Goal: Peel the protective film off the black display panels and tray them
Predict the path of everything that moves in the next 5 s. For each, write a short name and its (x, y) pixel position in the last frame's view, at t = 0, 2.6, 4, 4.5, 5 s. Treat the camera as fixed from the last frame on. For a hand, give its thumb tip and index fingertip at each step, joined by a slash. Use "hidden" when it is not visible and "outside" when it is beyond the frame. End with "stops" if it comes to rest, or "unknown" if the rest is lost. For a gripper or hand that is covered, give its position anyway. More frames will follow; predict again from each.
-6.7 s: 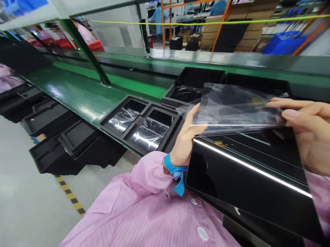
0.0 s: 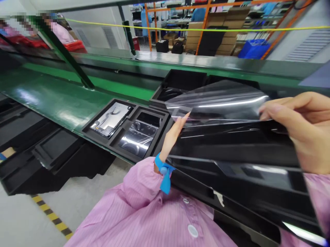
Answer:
black display panel with clear film: (240, 161) (201, 168) (142, 131) (130, 138) hidden
black two-compartment foam tray: (217, 192) (217, 192) (217, 192) (151, 155) (106, 129)
left hand: (177, 122)/(190, 112) (166, 164)/(168, 141) (140, 138)/(151, 127) unknown

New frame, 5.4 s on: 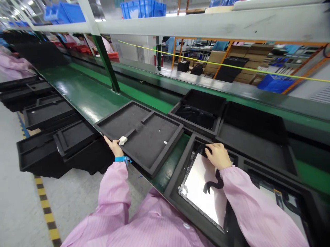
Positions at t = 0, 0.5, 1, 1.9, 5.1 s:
black display panel with clear film: (205, 187) (205, 187) (214, 197) hidden (293, 199)
left hand: (113, 134)/(106, 131) (114, 132)/(109, 130) (125, 130)/(112, 124) (213, 163)/(199, 141) (223, 227)/(220, 157)
right hand: (206, 148)/(205, 145) (202, 150)/(203, 145) (201, 144)/(207, 150) (309, 150)/(280, 144) unknown

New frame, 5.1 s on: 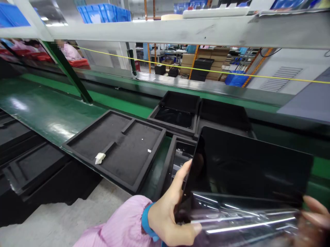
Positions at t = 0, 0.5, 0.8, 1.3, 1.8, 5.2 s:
black display panel with clear film: (247, 192) (227, 189) (217, 188) (202, 186) (236, 198) (209, 183)

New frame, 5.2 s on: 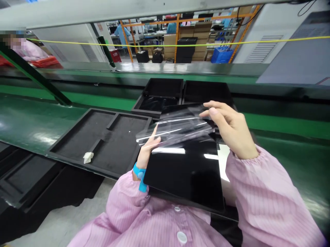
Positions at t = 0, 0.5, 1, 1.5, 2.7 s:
black display panel with clear film: (186, 156) (172, 157) (179, 165) (173, 156) (123, 141)
left hand: (162, 137)/(160, 124) (150, 153)/(139, 131) (147, 159)/(141, 139) (147, 155)/(138, 134) (113, 129)/(113, 127)
right hand: (209, 109)/(202, 116) (195, 147)/(185, 138) unknown

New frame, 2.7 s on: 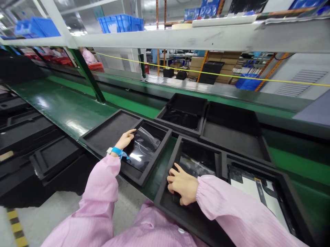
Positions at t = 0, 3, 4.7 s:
black display panel with clear film: (142, 145) (150, 148) (150, 148)
black display panel with clear film: (196, 172) (212, 186) (221, 173)
left hand: (137, 133)/(136, 130) (186, 175)/(181, 142) (188, 143)/(190, 135)
right hand: (182, 203)/(175, 196) (246, 230)/(245, 227) (243, 137)/(248, 149)

